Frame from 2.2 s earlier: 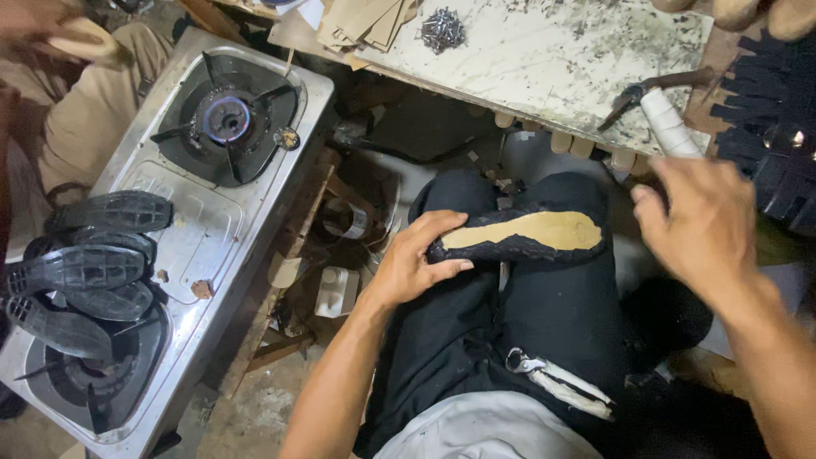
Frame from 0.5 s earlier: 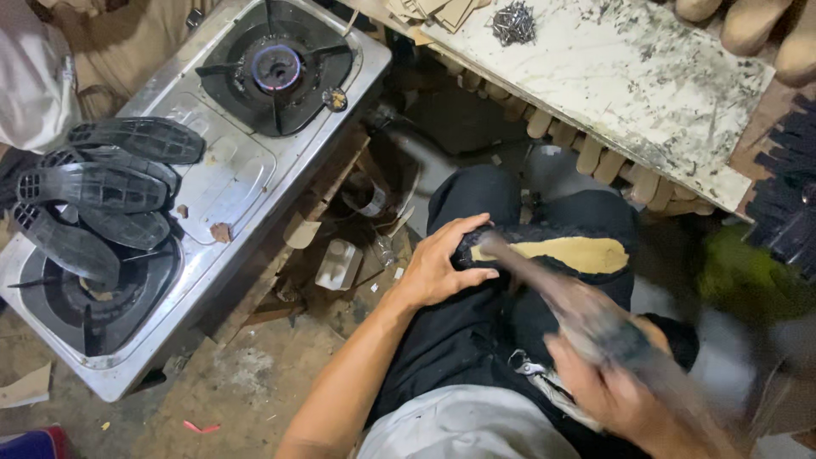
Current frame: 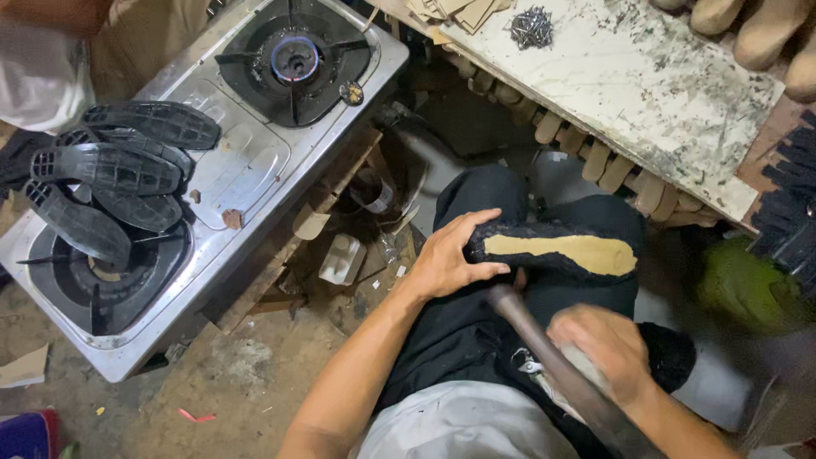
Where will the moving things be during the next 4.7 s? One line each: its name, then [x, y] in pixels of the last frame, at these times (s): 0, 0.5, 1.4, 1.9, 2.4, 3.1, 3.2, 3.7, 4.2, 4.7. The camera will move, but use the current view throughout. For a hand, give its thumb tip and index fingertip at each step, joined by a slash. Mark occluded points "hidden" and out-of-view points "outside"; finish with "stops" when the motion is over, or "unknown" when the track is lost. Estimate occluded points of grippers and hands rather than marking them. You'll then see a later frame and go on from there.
black shoe on a wooden last: [551, 250] [556, 243] [560, 241] [554, 249] [552, 255] [553, 243] [556, 242] [554, 245] [593, 217] [505, 222]
hammer with white-wrapped handle: [584, 376] [607, 390] [555, 291] [590, 283] [707, 318] [655, 247] [707, 197] [720, 178] stops
metal pincers with white handles: [538, 374] [538, 374] [538, 374] [538, 374] [538, 374] [538, 374] [538, 374] [538, 374] [543, 377] [588, 395]
left hand: [501, 272]/[495, 210] [510, 260]/[499, 202] [505, 260]/[494, 204] [500, 269]/[489, 214] [492, 275]/[485, 219] [497, 261]/[487, 206] [496, 259]/[487, 206] [474, 268]/[496, 204] [570, 258]/[569, 189] [479, 203]/[534, 227]
right hand: [527, 350]/[540, 325] [542, 335]/[559, 320] [538, 300]/[554, 273] [575, 314]/[592, 308] [663, 319]/[657, 313] [631, 269]/[660, 248] [682, 216]/[725, 189] [634, 280]/[647, 256] [544, 397]/[549, 362] [599, 410]/[589, 340]

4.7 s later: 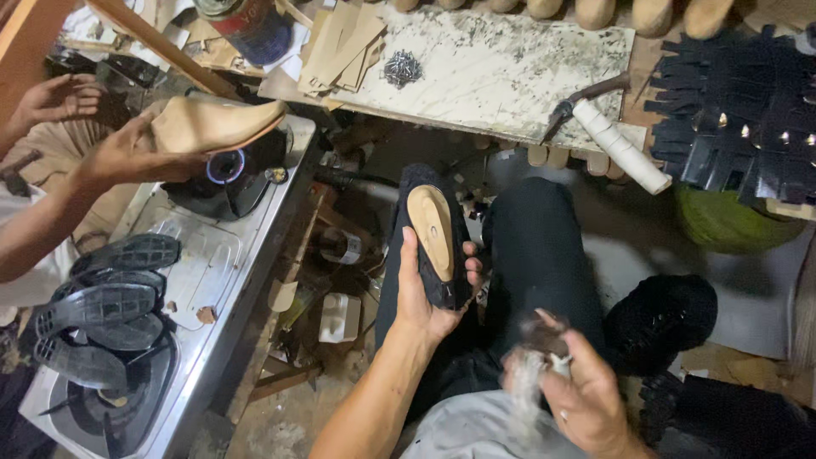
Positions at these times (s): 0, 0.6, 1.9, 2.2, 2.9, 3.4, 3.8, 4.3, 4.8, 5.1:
black shoe on a wooden last: [431, 237] [438, 229] [397, 251] [421, 251] [471, 241] [482, 234] [479, 240] [483, 238] [487, 237] [491, 247]
hammer with white-wrapped handle: [607, 133] [607, 133] [607, 133] [607, 133] [579, 114] [574, 163] [512, 264] [505, 275] [540, 335] [515, 284]
metal pincers with white handles: [533, 370] [505, 360] [504, 223] [436, 94] [496, 94] stops
left hand: [402, 229]/[458, 233] [429, 245]/[455, 231] [364, 244]/[422, 247] [400, 251]/[446, 258] [435, 282]/[411, 232] [443, 273]/[427, 221] [438, 272]/[426, 222] [433, 258]/[431, 224] [448, 271]/[428, 223] [451, 287]/[429, 235]
right hand: [551, 381]/[529, 318] [507, 380]/[491, 379] [502, 238]/[514, 236] [454, 110]/[443, 85] [563, 122]/[582, 92] [569, 192]/[588, 155] [504, 286]/[511, 267] [497, 294]/[499, 273] [501, 341]/[498, 308] [498, 311]/[501, 289]

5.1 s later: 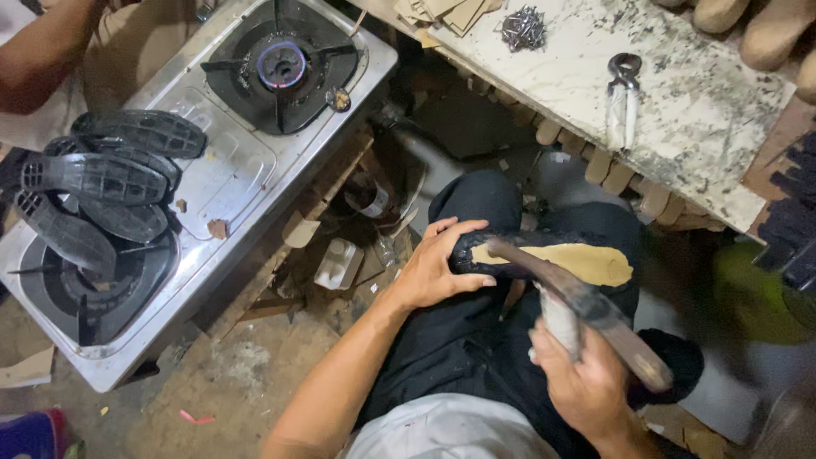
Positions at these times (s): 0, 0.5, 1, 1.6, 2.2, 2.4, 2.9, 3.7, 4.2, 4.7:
black shoe on a wooden last: [546, 261] [545, 267] [550, 258] [569, 221] [463, 200] [438, 211] [442, 217] [546, 268] [530, 259] [534, 267]
hammer with white-wrapped handle: [565, 314] [570, 365] [598, 342] [646, 384] [525, 390] [524, 390] [521, 372] [521, 370] [523, 370] [523, 364]
left hand: [486, 287]/[482, 224] [478, 292]/[479, 237] [476, 283]/[479, 213] [525, 264]/[520, 203] [463, 226]/[463, 195] [404, 189]/[463, 203] [400, 193]/[454, 206] [480, 287]/[498, 222] [460, 270]/[452, 217] [461, 282]/[472, 230]
right hand: [539, 335]/[546, 312] [530, 364]/[540, 311] [572, 351]/[581, 336] [591, 371]/[611, 348] [503, 389]/[504, 372] [507, 400]/[522, 370] [505, 382]/[521, 351] [502, 383]/[521, 351] [504, 381]/[519, 355] [510, 378]/[526, 356]

